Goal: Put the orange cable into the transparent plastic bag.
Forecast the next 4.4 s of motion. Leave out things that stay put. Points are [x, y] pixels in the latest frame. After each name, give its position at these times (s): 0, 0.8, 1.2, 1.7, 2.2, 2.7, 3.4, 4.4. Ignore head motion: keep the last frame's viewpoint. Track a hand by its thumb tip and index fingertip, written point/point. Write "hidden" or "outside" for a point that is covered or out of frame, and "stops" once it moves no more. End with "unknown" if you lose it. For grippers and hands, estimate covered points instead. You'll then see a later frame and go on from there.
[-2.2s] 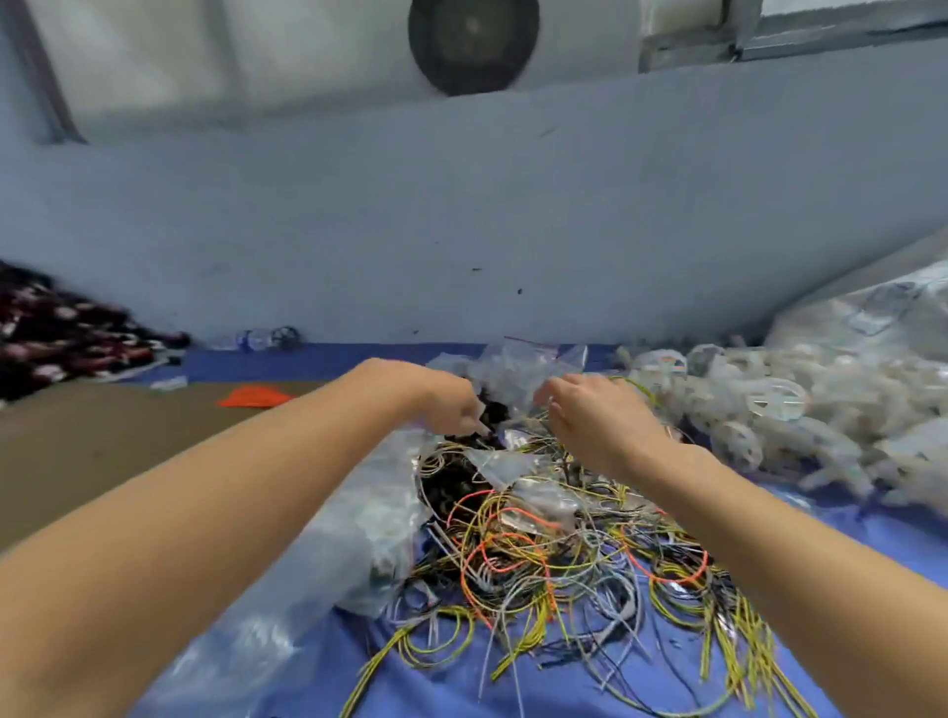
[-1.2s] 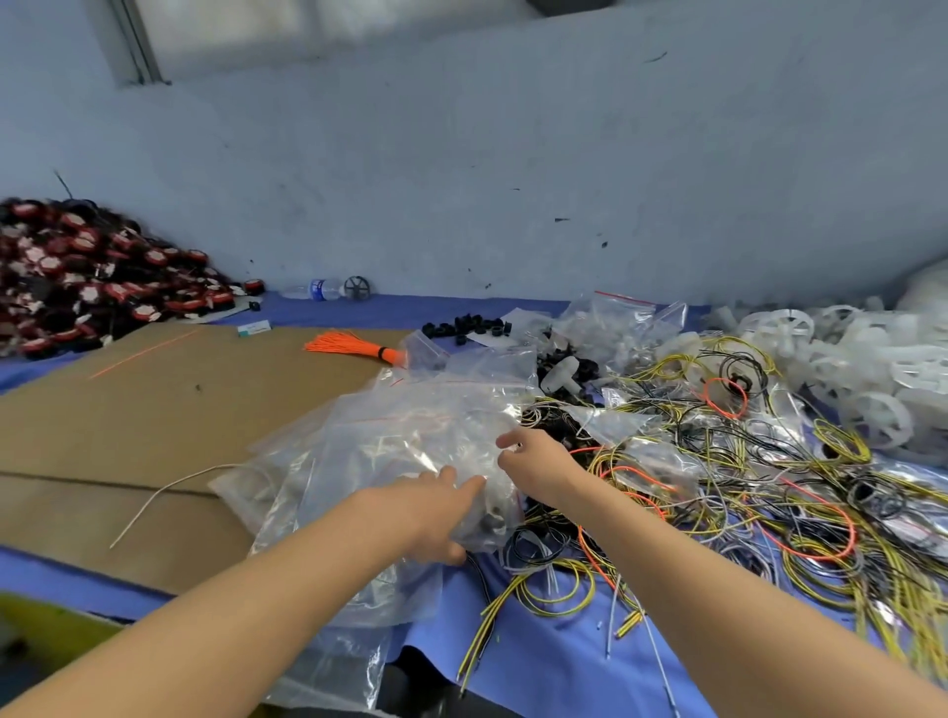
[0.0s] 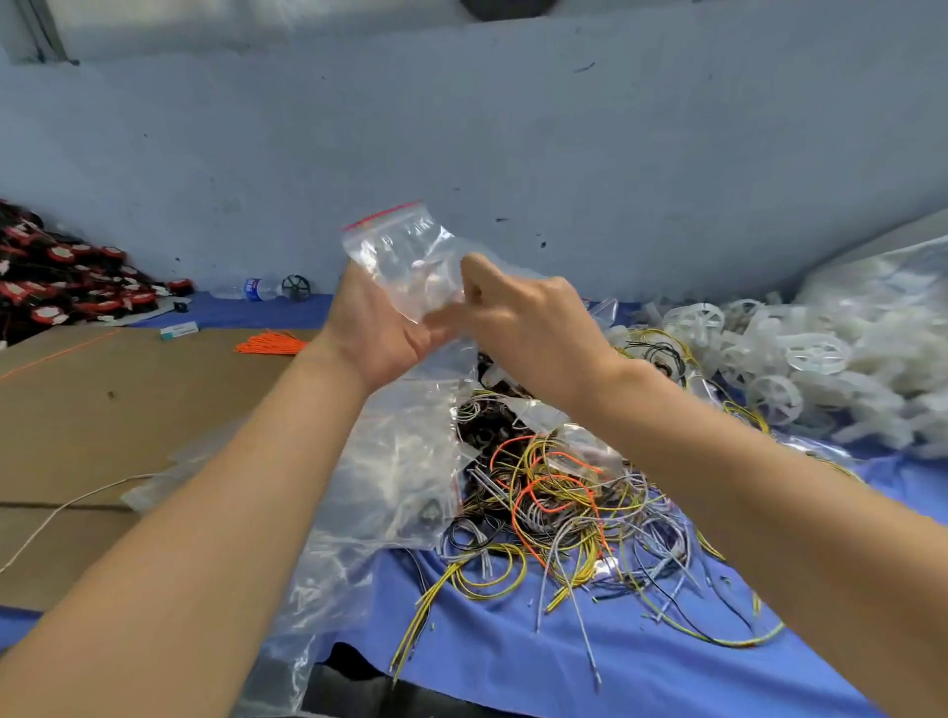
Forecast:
transparent zip bag with red seal: [432, 278] [871, 528] [893, 564] [806, 540] [818, 554] [804, 553] stops
left hand: [383, 239]/[447, 249] [773, 486]/[748, 514] [735, 505]/[741, 534] [685, 519]/[702, 545] [686, 513]/[697, 531] [690, 513]/[700, 531] [691, 521]/[696, 536] [685, 519]/[679, 541]
right hand: [498, 318]/[439, 316] [866, 600]/[834, 563] [748, 523]/[727, 507] [695, 505]/[675, 490] [697, 508]/[680, 492] [674, 535]/[666, 493] [692, 522]/[681, 518] [688, 526]/[703, 547]

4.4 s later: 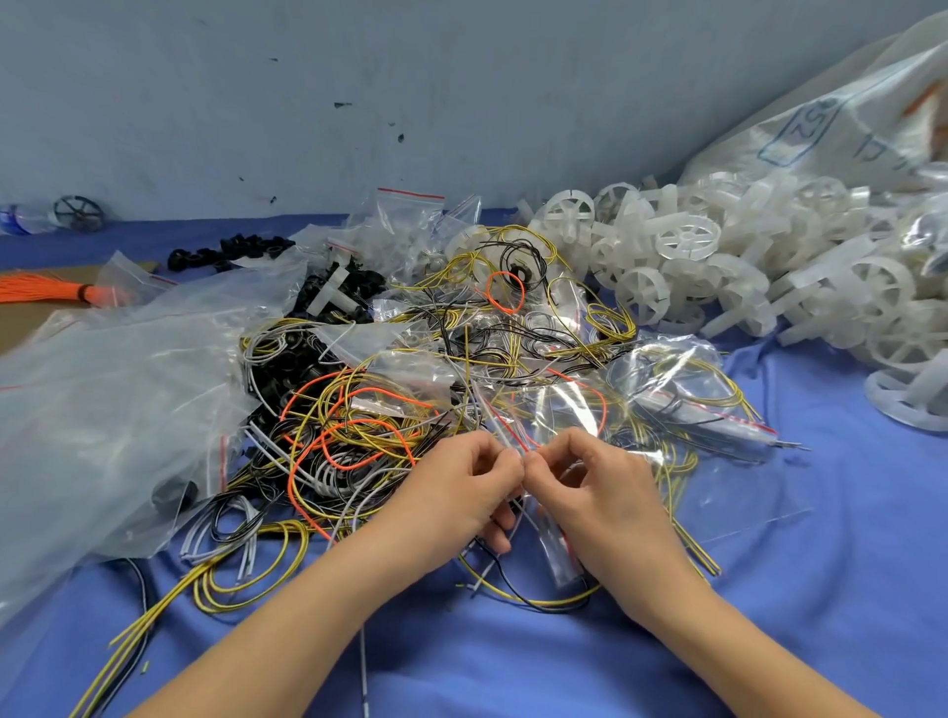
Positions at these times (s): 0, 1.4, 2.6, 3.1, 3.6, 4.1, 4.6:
transparent zip bag with red seal: [652, 481] [616, 477] [588, 486] [568, 470] [605, 504] [607, 471] [643, 476]
coiled yellow cable: [355, 429] [355, 429] [355, 429] [355, 429] [355, 429] [373, 432] [382, 414]
left hand: [520, 450]/[512, 479] [509, 399]/[548, 376] unknown
right hand: [522, 460]/[537, 484] [544, 394]/[593, 413] [593, 406]/[552, 382] [693, 366]/[694, 349] [696, 380]/[701, 380] [509, 447]/[447, 393] [540, 464]/[504, 481]

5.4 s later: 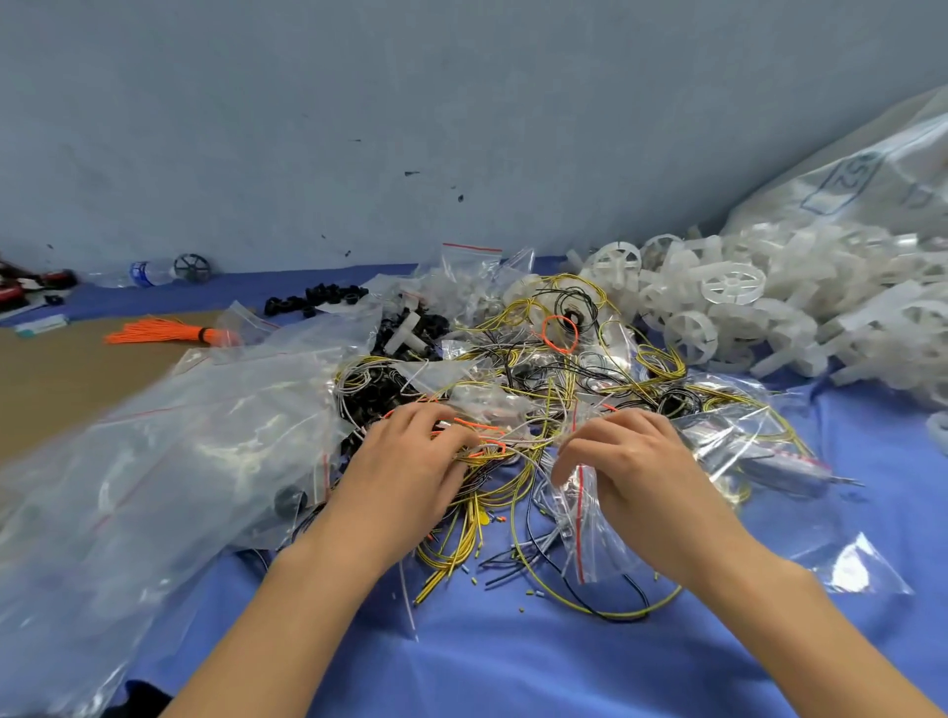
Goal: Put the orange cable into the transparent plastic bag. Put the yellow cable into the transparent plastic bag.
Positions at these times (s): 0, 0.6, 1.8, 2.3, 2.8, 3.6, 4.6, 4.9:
transparent zip bag with red seal: [726, 503] [693, 493] stops
coiled yellow cable: [474, 452] [478, 429] [430, 467] [436, 460] [439, 432] [415, 421] [482, 386] [488, 389]
orange cable: [477, 432] [477, 432] [477, 432] [477, 432] [428, 457] [420, 485] [459, 479] [435, 451]
left hand: [463, 462]/[477, 438] [460, 422]/[469, 422] [392, 452]/[412, 447] [430, 487]/[443, 446] [405, 441]/[414, 410] [376, 394]/[391, 410] [407, 425]/[422, 414] [476, 444]/[472, 425]
right hand: [604, 477]/[557, 487] [527, 434]/[513, 420] [471, 506]/[472, 483] [476, 475]/[473, 473] [492, 414]/[489, 410] [477, 429]/[470, 424] [526, 358]/[499, 388] [531, 362]/[498, 388]

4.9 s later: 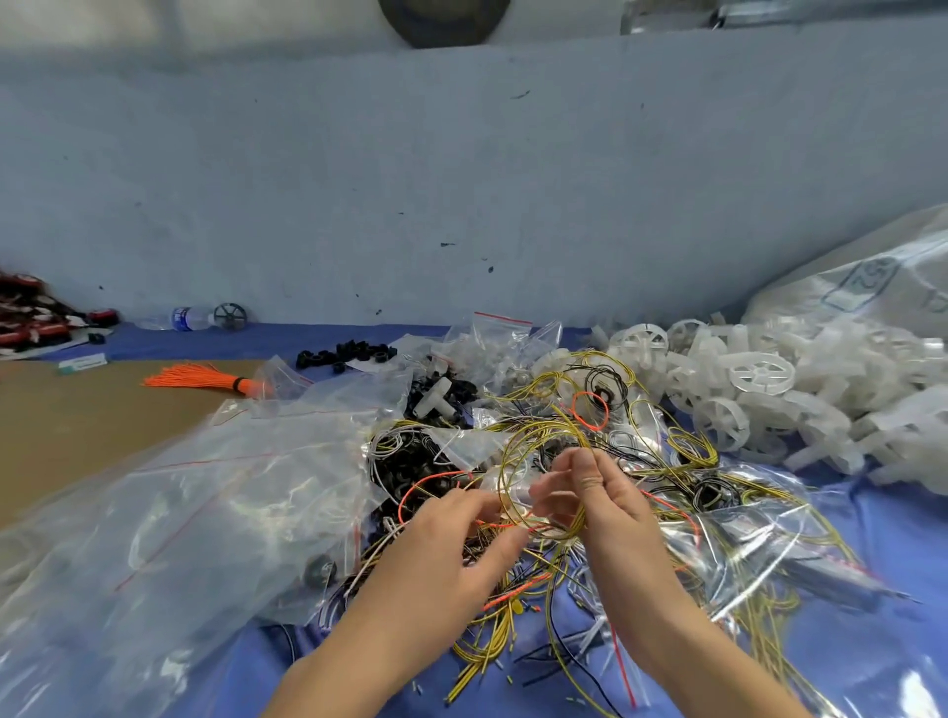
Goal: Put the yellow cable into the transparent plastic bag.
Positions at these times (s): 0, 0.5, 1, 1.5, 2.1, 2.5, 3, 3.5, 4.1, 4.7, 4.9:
coiled yellow cable: [545, 477] [557, 475] [584, 462] [599, 423] [691, 381] [619, 415] [619, 438] [593, 435] [572, 459] [564, 483] [561, 489]
orange cable: [481, 533] [461, 510] [457, 498] [423, 511] [428, 500] [428, 521] stops
left hand: [525, 530]/[516, 507] [535, 535]/[524, 551] [385, 439]/[414, 456] [541, 517]/[533, 467] [528, 489]/[534, 491] [575, 509]/[582, 461] [609, 513]/[608, 495] [587, 500]/[585, 511] [529, 420]/[548, 419] [562, 444]/[555, 425] [560, 439]/[561, 439]
right hand: [581, 449]/[547, 472] [586, 454]/[562, 451] [607, 435]/[591, 428] [629, 398]/[598, 391] [725, 359]/[704, 344] [656, 389]/[639, 376] [648, 416]/[639, 405] [631, 410]/[611, 399] [590, 427]/[565, 422] [582, 450]/[548, 458] [576, 453]/[556, 485]

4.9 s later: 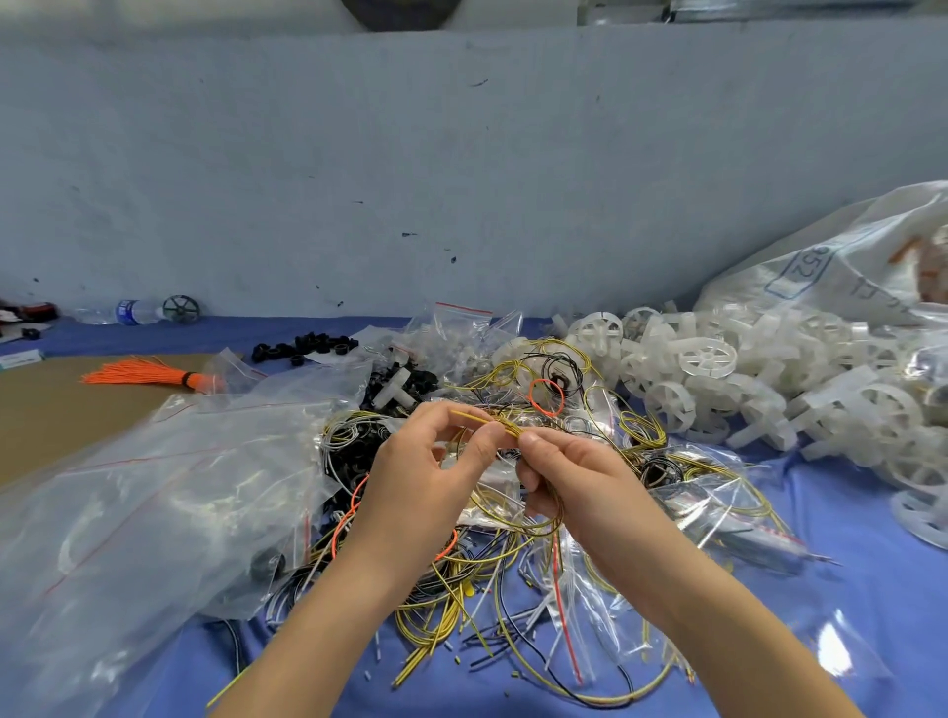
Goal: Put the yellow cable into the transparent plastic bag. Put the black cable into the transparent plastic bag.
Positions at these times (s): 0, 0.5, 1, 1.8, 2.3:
transparent zip bag with red seal: [704, 585] [704, 585] [704, 585] [704, 585] [730, 589]
coiled yellow cable: [504, 471] [490, 473] [476, 477] [486, 489] [491, 570]
left hand: [501, 421]/[503, 422] [505, 426]/[504, 427] [463, 389]/[478, 406] [481, 442]/[503, 457] [476, 493]/[484, 520]
right hand: [520, 436]/[501, 467] [501, 440]/[498, 485] [498, 446]/[469, 464] [507, 451]/[479, 472] [520, 513]/[566, 502]

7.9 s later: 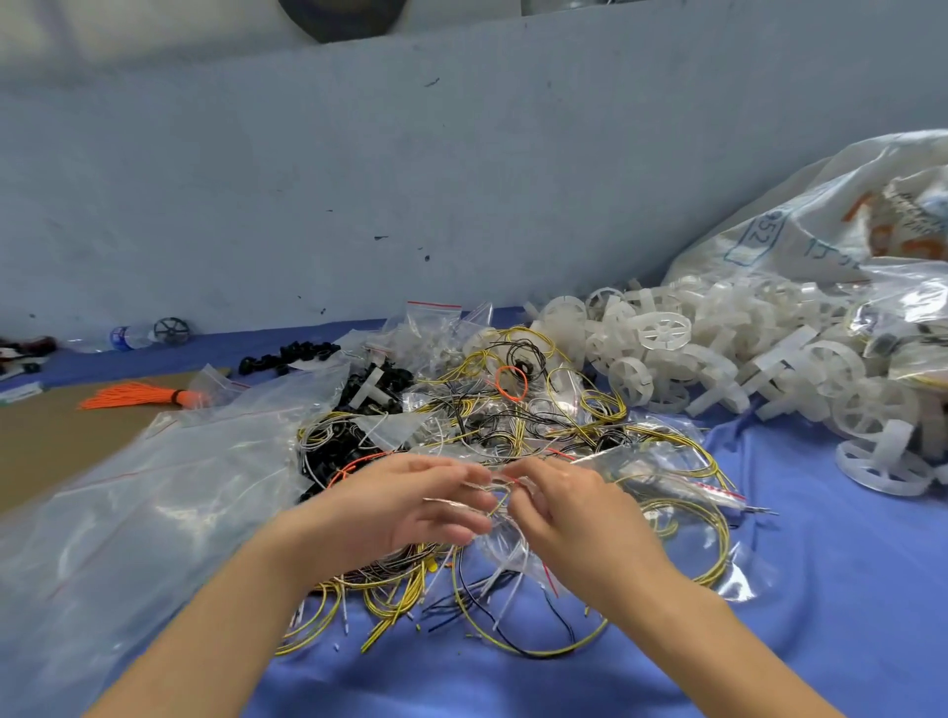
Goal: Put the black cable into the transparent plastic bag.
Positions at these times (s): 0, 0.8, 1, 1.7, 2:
transparent zip bag with red seal: [644, 540] [595, 549] stops
coiled yellow cable: [674, 545] [619, 543] stops
coiled black cable: [523, 361] [538, 357] [534, 363] [521, 401] [489, 408]
left hand: [470, 473]/[488, 482] [511, 350]/[538, 324] [506, 355]/[525, 343] [513, 384]/[527, 366] [487, 391]/[497, 380]
right hand: [509, 485]/[498, 471] [585, 406]/[578, 432] [593, 406]/[587, 429] [524, 395]/[504, 393] [509, 414]/[494, 421]

